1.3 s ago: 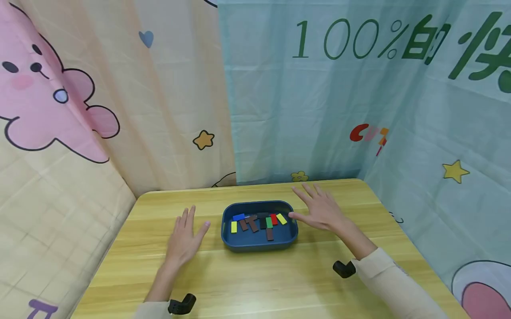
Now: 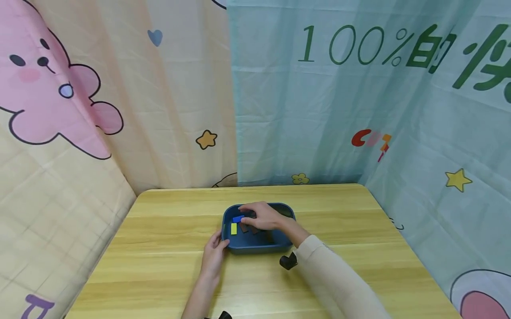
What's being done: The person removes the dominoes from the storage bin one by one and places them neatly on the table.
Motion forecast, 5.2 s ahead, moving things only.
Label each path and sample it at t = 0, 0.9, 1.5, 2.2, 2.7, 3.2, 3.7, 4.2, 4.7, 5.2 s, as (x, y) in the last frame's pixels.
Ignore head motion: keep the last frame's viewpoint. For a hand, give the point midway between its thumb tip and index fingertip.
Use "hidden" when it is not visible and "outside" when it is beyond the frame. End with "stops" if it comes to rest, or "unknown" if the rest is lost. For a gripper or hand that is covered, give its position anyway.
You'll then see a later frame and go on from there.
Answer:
yellow domino: (234, 229) (233, 230) (236, 229) (244, 221) (262, 212) (282, 209) (303, 209) (310, 220) stops
right hand: (238, 216) (228, 230) (231, 233) (241, 222) (254, 210) (278, 207) (298, 206) (305, 217) stops

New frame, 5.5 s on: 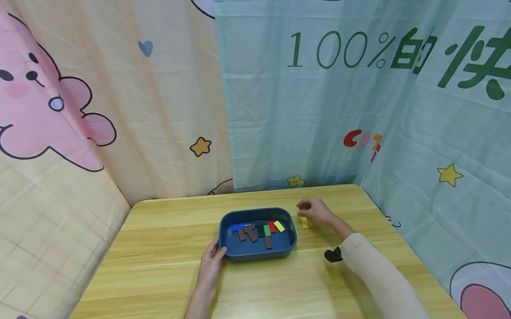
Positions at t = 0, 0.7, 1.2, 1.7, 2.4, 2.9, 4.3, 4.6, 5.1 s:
blue domino: (237, 228) (237, 228) (237, 228) (237, 228) (236, 229) (235, 230) (257, 215) (265, 212) (280, 208)
right hand: (297, 211) (271, 206) (253, 215) (238, 225) (232, 230) (230, 232) (252, 214) (260, 210) (276, 206)

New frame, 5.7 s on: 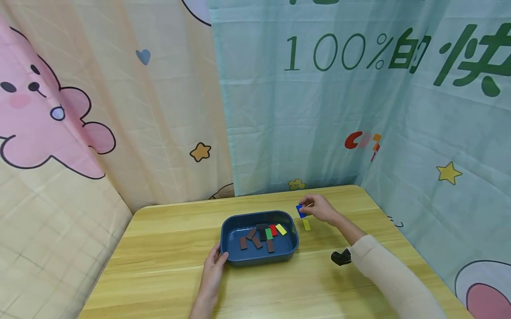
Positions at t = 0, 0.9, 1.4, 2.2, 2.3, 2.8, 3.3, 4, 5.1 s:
blue domino: (301, 211) (316, 224) stops
right hand: (298, 208) (315, 221) (315, 221) (299, 211) (296, 211) (280, 212) (263, 219) (243, 236) (240, 236)

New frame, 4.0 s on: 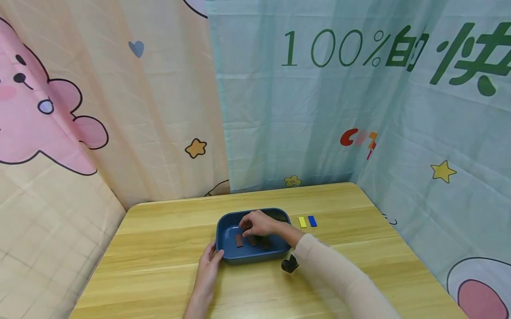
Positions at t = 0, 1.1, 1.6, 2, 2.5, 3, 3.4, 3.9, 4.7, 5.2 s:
brown domino: (240, 240) (241, 234) (247, 226) (261, 218) (275, 213) (296, 207) (312, 211) (322, 219) stops
right hand: (239, 234) (235, 233) (242, 226) (255, 217) (270, 210) (292, 204) (308, 208) (319, 218) (312, 213) (297, 211)

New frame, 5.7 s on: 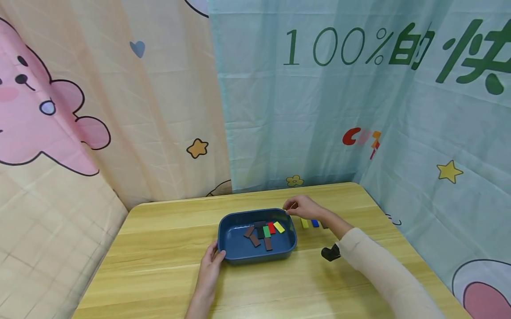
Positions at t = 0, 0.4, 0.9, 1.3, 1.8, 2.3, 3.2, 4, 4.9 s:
brown domino: (249, 231) (249, 231) (249, 231) (249, 231) (248, 232) (247, 234) (248, 226) (260, 216) (285, 211)
right hand: (283, 213) (275, 214) (263, 220) (253, 225) (244, 230) (243, 236) (243, 229) (256, 219) (282, 211)

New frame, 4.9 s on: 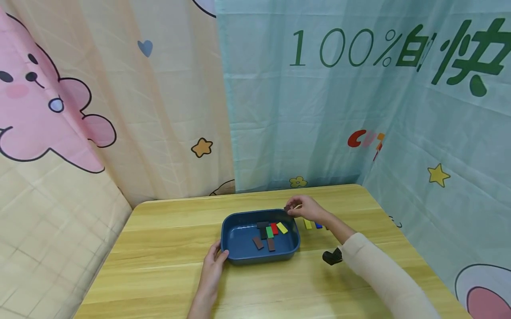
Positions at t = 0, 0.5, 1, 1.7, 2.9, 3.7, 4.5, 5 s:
brown domino: (289, 211) (306, 209) (325, 212) (336, 222) stops
right hand: (286, 211) (303, 208) (323, 211) (335, 220) (328, 212) (295, 207) (267, 220) (257, 230)

